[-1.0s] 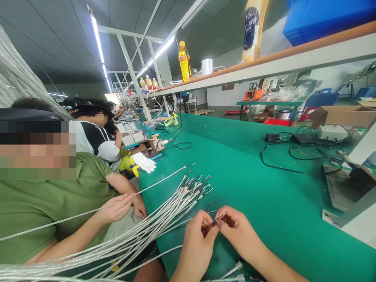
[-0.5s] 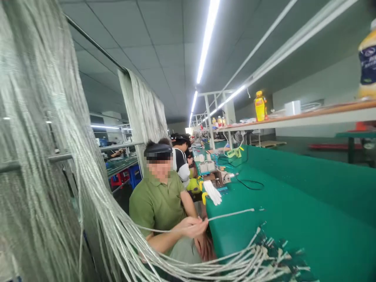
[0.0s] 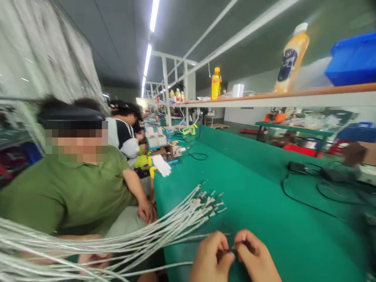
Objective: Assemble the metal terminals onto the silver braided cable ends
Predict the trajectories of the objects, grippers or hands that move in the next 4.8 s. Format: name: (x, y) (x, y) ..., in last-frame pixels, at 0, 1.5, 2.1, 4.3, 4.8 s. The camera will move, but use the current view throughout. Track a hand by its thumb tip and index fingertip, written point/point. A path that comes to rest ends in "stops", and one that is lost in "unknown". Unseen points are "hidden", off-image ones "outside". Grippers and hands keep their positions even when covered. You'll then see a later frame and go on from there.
left hand: (235, 258)/(231, 257) (235, 250)/(231, 254) (237, 252)/(231, 256) unknown
right hand: (241, 243)/(243, 250) (236, 245)/(237, 250) (239, 249)/(239, 250) (248, 228)/(247, 241) (239, 243)/(238, 248)

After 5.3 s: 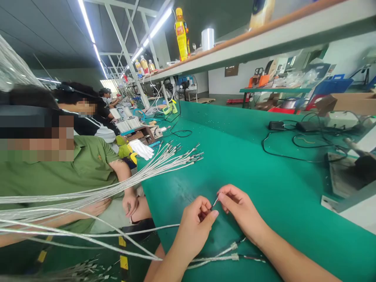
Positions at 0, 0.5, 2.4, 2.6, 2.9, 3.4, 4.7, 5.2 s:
silver braided cable: (212, 208) (210, 205) hidden (212, 218) (214, 219) (211, 211) (204, 208) (208, 209)

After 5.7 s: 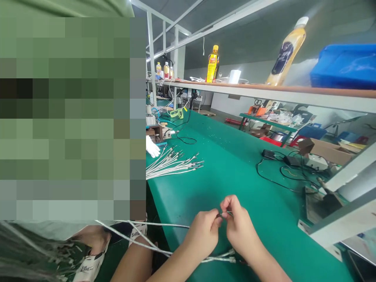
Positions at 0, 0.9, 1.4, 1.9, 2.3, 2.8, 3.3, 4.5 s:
silver braided cable: (220, 215) (220, 213) (224, 215) (219, 211) (218, 207) (218, 213) (221, 216) (221, 212)
left hand: (220, 217)/(220, 227) (222, 215)/(221, 226) (221, 216)/(224, 227) (217, 211)/(220, 222) (216, 210)/(219, 220) (217, 214)/(219, 224) (218, 219)/(220, 229) (220, 214)/(219, 229)
right hand: (229, 217)/(225, 211) (247, 197)/(245, 193) (232, 205)/(227, 197) (228, 212)/(219, 208) (225, 208)/(220, 203) (225, 211)/(217, 206) (230, 217)/(219, 203) (255, 210)/(253, 205)

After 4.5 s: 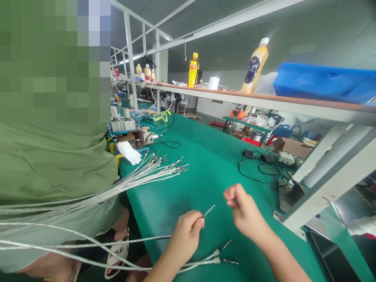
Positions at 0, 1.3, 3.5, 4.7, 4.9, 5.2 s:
right hand: (235, 209)/(233, 204) (208, 205)/(208, 210) (211, 212)/(213, 201) (207, 207)/(205, 214) stops

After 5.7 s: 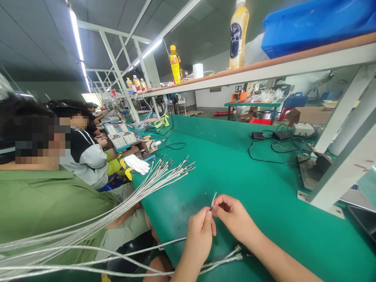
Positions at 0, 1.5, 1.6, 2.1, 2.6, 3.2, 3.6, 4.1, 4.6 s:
silver braided cable: (211, 208) (213, 207) (214, 206) (213, 209) (213, 213) (215, 216) (215, 213) (218, 213) (219, 211)
left hand: (210, 210)/(215, 229) (211, 209)/(214, 228) (212, 209)/(214, 227) (214, 211)/(217, 225) (217, 215)/(219, 230) (218, 218)/(219, 233) (218, 217)/(219, 232) stops
right hand: (213, 207)/(214, 210) (212, 205)/(215, 211) (213, 205)/(216, 213) (214, 206)/(213, 212) (216, 207)/(223, 216) (223, 209)/(232, 209) (225, 200)/(234, 205) (223, 198)/(229, 206) (227, 187)/(230, 197)

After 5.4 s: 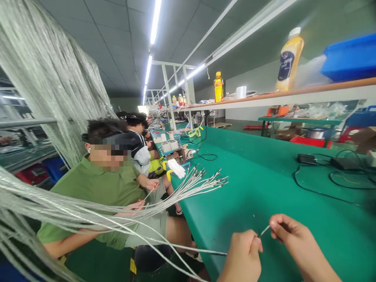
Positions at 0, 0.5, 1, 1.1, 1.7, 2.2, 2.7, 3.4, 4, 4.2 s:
silver braided cable: (260, 236) (233, 207) (214, 186) stops
silver braided cable: hidden hidden hidden hidden (264, 262) (255, 235) (255, 232) (256, 232) (258, 236) hidden

